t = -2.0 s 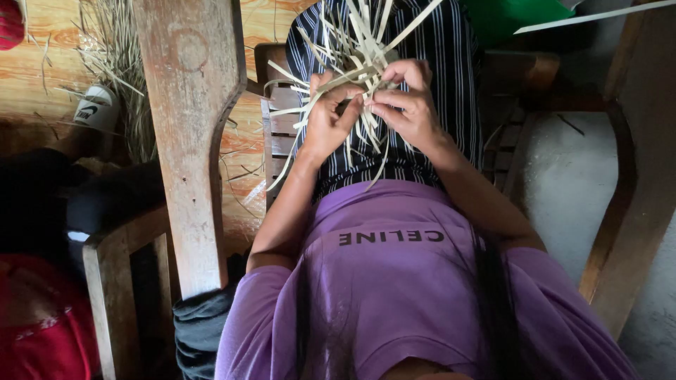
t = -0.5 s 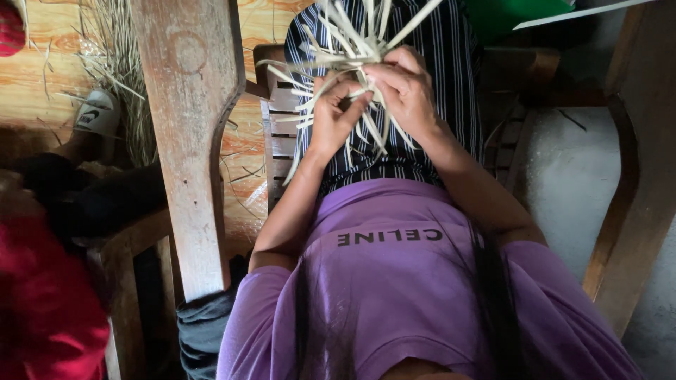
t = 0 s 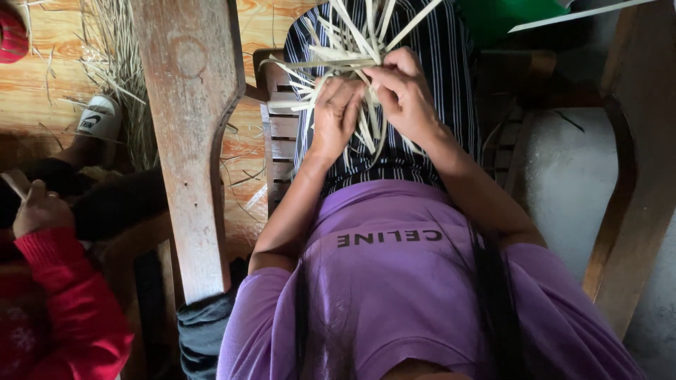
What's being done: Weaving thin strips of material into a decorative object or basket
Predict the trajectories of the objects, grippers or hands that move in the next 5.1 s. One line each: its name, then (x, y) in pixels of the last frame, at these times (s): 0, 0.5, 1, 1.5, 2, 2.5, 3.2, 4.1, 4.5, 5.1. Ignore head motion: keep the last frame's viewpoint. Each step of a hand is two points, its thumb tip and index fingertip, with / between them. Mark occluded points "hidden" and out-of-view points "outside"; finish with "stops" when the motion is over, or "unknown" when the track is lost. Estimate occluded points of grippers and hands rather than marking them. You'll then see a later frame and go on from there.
small woven straw piece with loose ends: (357, 69) (358, 72) (358, 75) (359, 76) (356, 78) (361, 72) (364, 74) (362, 72) (368, 70) (375, 76)
left hand: (363, 91)/(367, 86) (362, 96)/(366, 88) (360, 92)/(362, 84) (363, 95)/(366, 79) (366, 94)/(370, 88) (374, 102)/(373, 97) (367, 88)/(367, 83) (369, 90)/(375, 92) (379, 84)/(383, 73) (392, 83)/(393, 70)
right hand: (377, 81)/(366, 66) (369, 84)/(369, 80) (380, 91)/(375, 86) (370, 91)/(372, 86) (373, 89)/(374, 83) (370, 83)/(366, 76) (377, 107)/(369, 106) (382, 72)/(377, 69) (381, 72)/(384, 67) (395, 83)/(403, 84)

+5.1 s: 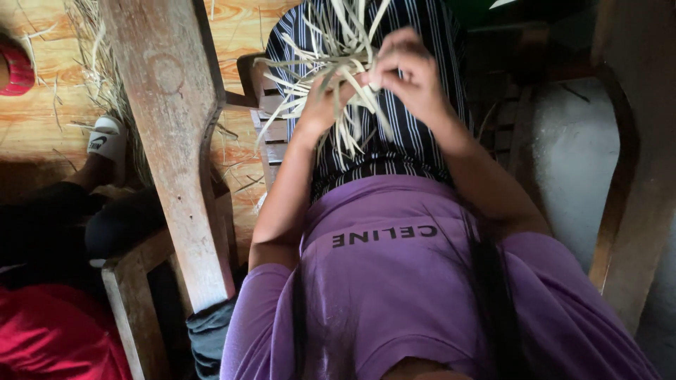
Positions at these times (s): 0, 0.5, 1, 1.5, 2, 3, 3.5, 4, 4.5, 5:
small woven straw piece with loose ends: (350, 70) (353, 66) (350, 64) (345, 80) (338, 82) (358, 75) (361, 66) stops
left hand: (367, 75)/(369, 61) (362, 82)/(368, 72) (362, 88)/(365, 74) (343, 76)/(346, 75) (270, 112)/(275, 100) (352, 93)/(332, 95) (301, 95)/(293, 120) (278, 89)/(272, 106) (269, 81)/(262, 106) (276, 72)/(268, 101)
right hand: (371, 74)/(380, 74) (386, 75)/(374, 68) (377, 74)/(371, 70) (356, 81)/(350, 76) (359, 80)/(349, 78) (422, 58)/(433, 28) outside outside outside outside

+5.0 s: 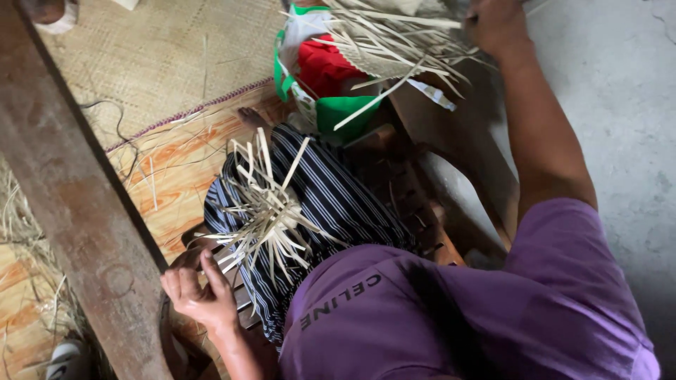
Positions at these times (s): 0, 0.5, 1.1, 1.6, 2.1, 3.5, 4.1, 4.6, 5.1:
left hand: (201, 252)/(201, 273) (197, 252)/(201, 260) (194, 255)/(193, 259) (189, 244)/(189, 247) (228, 184)/(212, 155) (228, 172)/(223, 151) (230, 183)/(227, 164) (233, 183)/(232, 163) (245, 135)/(246, 127)
right hand: (470, 20)/(473, 17) (493, 46)/(497, 49) (517, 32)/(510, 32) unknown

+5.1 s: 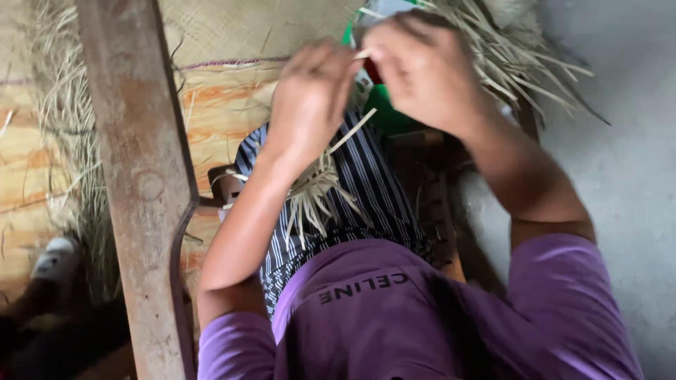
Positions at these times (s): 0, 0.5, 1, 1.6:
long pale straw strip: (361, 55) hidden hidden (284, 72)
left hand: (352, 71)/(354, 64) (198, 32)/(200, 39) unknown
right hand: (377, 44)/(371, 55) (396, 19)/(383, 27) (278, 49)/(273, 55) (377, 40)/(372, 53)

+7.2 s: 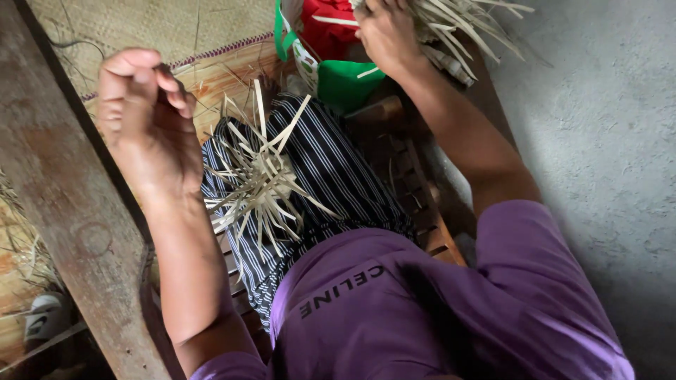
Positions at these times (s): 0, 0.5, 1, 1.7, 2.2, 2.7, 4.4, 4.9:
long pale straw strip: hidden hidden hidden (267, 61) (315, 17) (34, 103) (278, 84) (228, 165)
left hand: (147, 70)/(149, 64) (219, 75)/(236, 66) (278, 54)/(273, 22) (188, 92)/(196, 102) (211, 34)/(219, 47) (66, 77)/(86, 82) (281, 130)/(280, 96) (222, 179)/(228, 178)

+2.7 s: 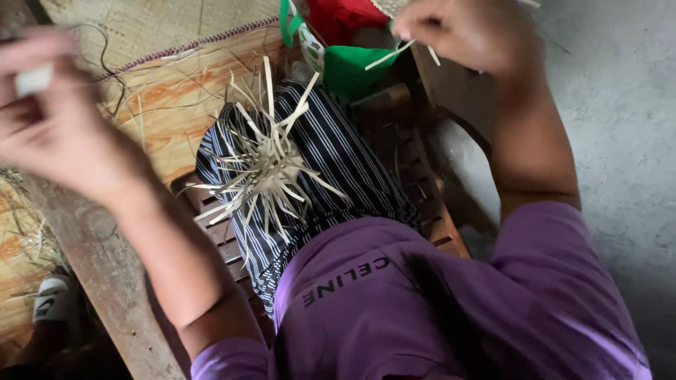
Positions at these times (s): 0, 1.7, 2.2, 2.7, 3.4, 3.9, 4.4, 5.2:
long pale straw strip: (34, 80) (282, 64) (231, 149) (246, 133) (296, 192) (277, 184) (229, 222) (266, 184)
left hand: (65, 53)/(86, 59) (285, 113)/(284, 77) (224, 164)/(231, 162) (173, 219)/(188, 224) (295, 203)/(297, 196) (256, 203)/(262, 199) (169, 268)/(163, 272) (250, 201)/(253, 204)
right hand: (410, 35)/(399, 37) (301, 117)/(285, 102) (242, 137)/(246, 140) (338, 45)/(350, 44) (296, 193)/(290, 191) (293, 174)/(294, 173) (286, 177)/(285, 178) (277, 172)/(277, 170)

